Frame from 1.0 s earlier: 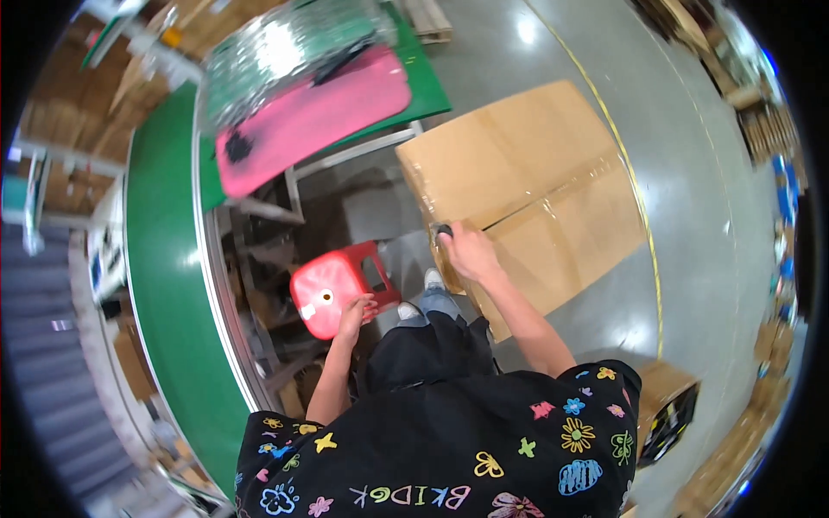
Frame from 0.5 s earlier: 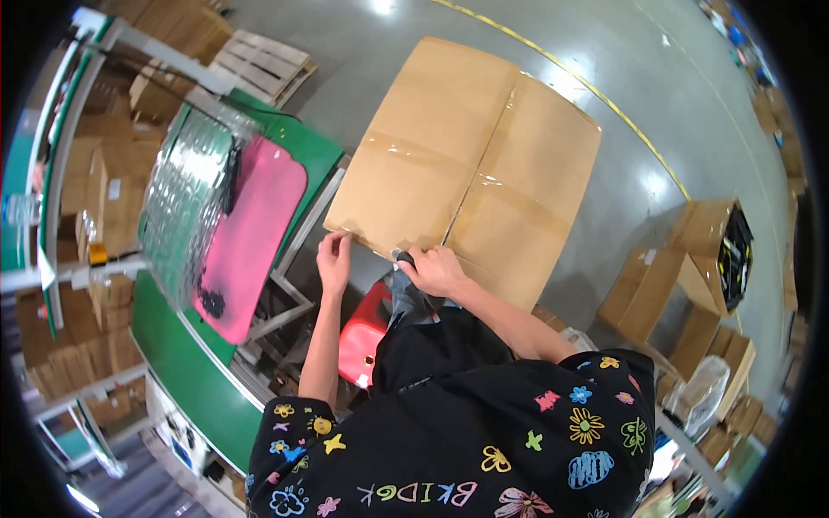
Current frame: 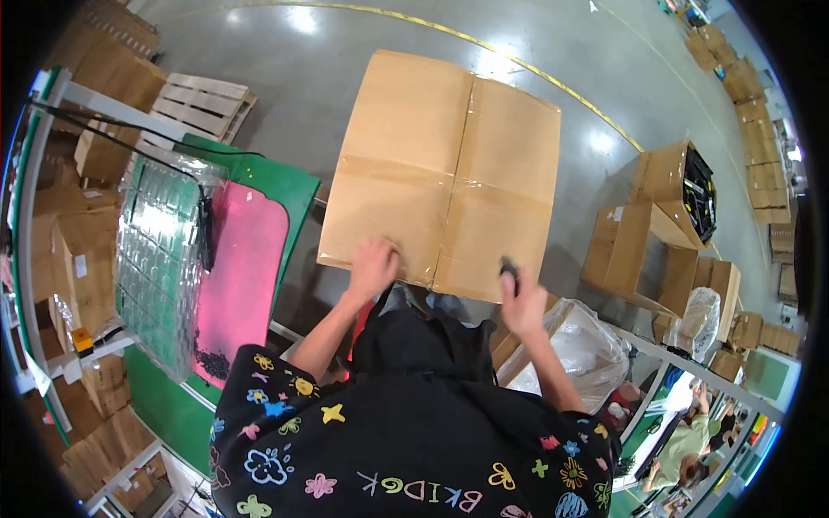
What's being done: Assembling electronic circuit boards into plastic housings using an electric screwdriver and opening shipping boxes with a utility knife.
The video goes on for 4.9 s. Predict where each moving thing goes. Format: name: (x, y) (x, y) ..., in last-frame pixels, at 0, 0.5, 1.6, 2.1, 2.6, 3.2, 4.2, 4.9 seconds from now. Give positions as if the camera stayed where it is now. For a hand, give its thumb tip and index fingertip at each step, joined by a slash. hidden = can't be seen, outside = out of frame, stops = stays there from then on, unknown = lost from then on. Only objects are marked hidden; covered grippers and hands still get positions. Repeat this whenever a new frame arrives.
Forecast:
large cardboard box: (449, 179) (449, 179) (449, 179) (449, 179) (451, 178) (451, 180) (430, 171) (467, 184)
black utility knife: (509, 271) (459, 173) (450, 210) (439, 258) (437, 259) (416, 263) (544, 256) (579, 266)
left hand: (395, 258)/(394, 249) (429, 296)/(438, 280) (428, 277)/(437, 272) (420, 218)/(429, 213) (436, 238)/(440, 233) (383, 199)/(366, 201) (272, 235)/(288, 239) (348, 250)/(369, 266)
right hand: (500, 279)/(508, 275) (458, 174)/(469, 171) (448, 212)/(456, 205) (441, 254)/(440, 257) (443, 255)/(437, 257) (415, 271)/(424, 259) (539, 258)/(543, 263) (572, 262)/(573, 263)

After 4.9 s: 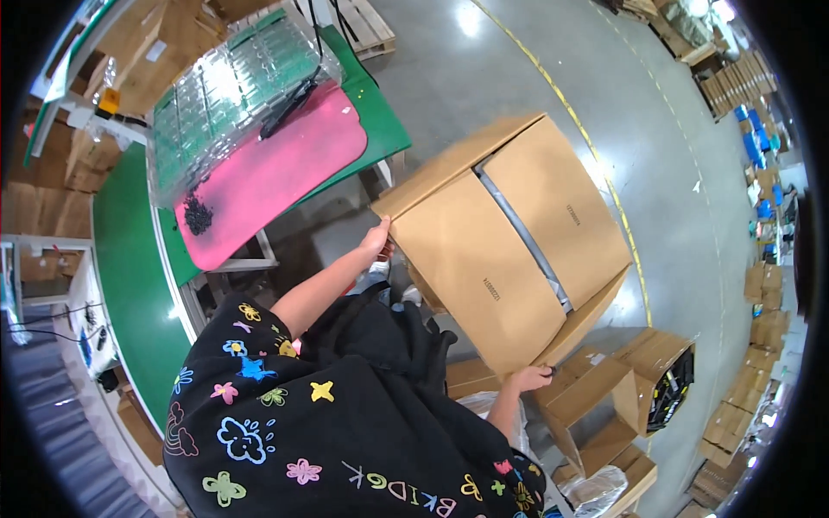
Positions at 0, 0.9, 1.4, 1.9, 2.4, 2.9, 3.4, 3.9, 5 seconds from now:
large cardboard box: (512, 242) (482, 276) (485, 279) (504, 249) (499, 246) (513, 247) (499, 249) (504, 259) (502, 232)
black utility knife: (549, 372) (484, 383) (513, 398) (530, 377) (505, 391) (520, 391) (497, 382) (529, 379) (472, 366)
left hand: (386, 217)/(392, 242) (327, 303)/(332, 302) (399, 323)/(390, 308) (440, 239)/(405, 231) (434, 230)/(398, 213) (453, 214)/(415, 198) (428, 220)/(396, 204) (465, 248)/(457, 211) (429, 184)/(421, 187)
right hand: (547, 364)/(546, 366) (490, 386)/(495, 375) (508, 387)/(508, 390) (521, 370)/(520, 374) (497, 383)/(494, 385) (508, 384)/(509, 382) (488, 374)/(491, 380) (519, 373)/(520, 378) (469, 358)/(469, 366)

